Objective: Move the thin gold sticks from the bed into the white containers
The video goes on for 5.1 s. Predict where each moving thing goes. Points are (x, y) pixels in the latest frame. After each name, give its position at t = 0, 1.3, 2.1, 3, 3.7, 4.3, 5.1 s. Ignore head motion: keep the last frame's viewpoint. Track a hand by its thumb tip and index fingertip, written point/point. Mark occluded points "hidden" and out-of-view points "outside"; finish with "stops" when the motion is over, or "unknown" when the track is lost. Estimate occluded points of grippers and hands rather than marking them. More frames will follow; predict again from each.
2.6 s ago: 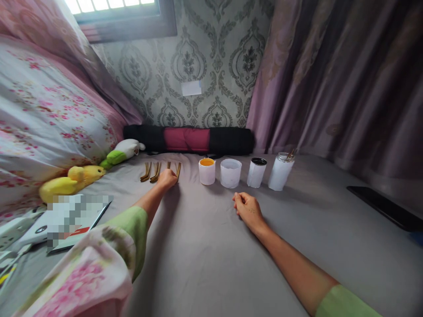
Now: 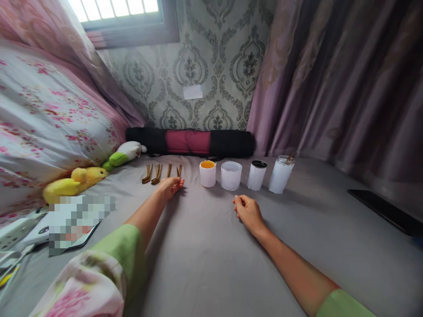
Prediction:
thin gold stick: (178, 173) (187, 177) (196, 170) (215, 172) (225, 198) (236, 196) (236, 197)
left hand: (181, 180)/(181, 177) (197, 190)/(196, 186) (203, 196)/(205, 191) (205, 201)/(210, 197) (209, 208)/(218, 202) (212, 213)/(218, 209) (210, 210)/(218, 208)

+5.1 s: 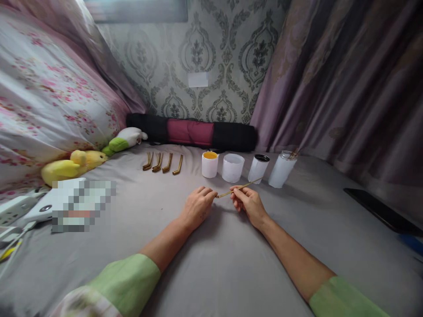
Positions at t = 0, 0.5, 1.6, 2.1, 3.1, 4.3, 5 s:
thin gold stick: (239, 188) (241, 187) (243, 186) (241, 187) (235, 192) (230, 192) (230, 190)
right hand: (236, 189)/(231, 190) (236, 189)/(232, 189) (237, 189)/(234, 189) (236, 190)/(232, 190) (246, 184)/(239, 188) (259, 181)/(254, 184) (258, 183)/(253, 185)

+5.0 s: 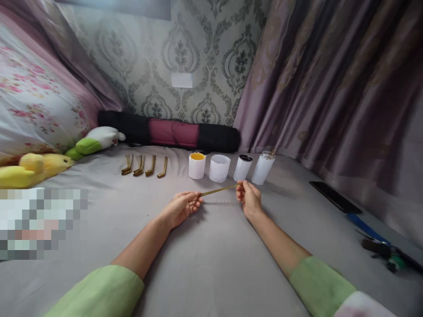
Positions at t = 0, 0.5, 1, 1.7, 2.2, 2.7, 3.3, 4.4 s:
thin gold stick: (219, 189) (218, 192) (223, 192) (266, 180) (288, 169) (305, 151) (297, 141) (276, 153)
right hand: (244, 181)/(240, 183) (245, 181)/(241, 184) (250, 181)/(246, 184) (294, 170)/(290, 173) (325, 155)/(320, 157) (341, 130)/(332, 136) (329, 117)/(321, 124) (287, 136)/(284, 143)

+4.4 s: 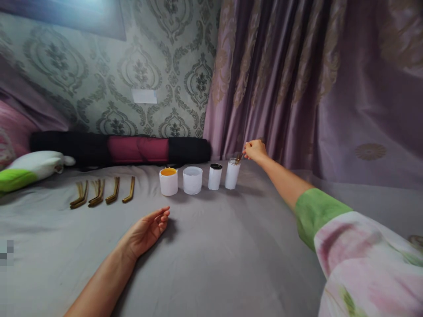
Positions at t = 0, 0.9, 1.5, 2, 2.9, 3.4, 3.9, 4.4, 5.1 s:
left hand: (164, 213)/(168, 208) (165, 212)/(168, 208) (165, 212)/(168, 208) (165, 212)/(168, 207) (164, 208)/(168, 204) (160, 206)/(164, 204) (159, 205)/(163, 204) (164, 203)/(167, 204) (142, 192)/(141, 193)
right hand: (245, 144)/(243, 150) (241, 152)/(239, 158) (240, 158)/(239, 159) (240, 154)/(239, 158) (248, 156)/(246, 158) (220, 187)/(220, 191) (194, 189)/(192, 196) (194, 194)/(190, 202) (194, 195)/(191, 202)

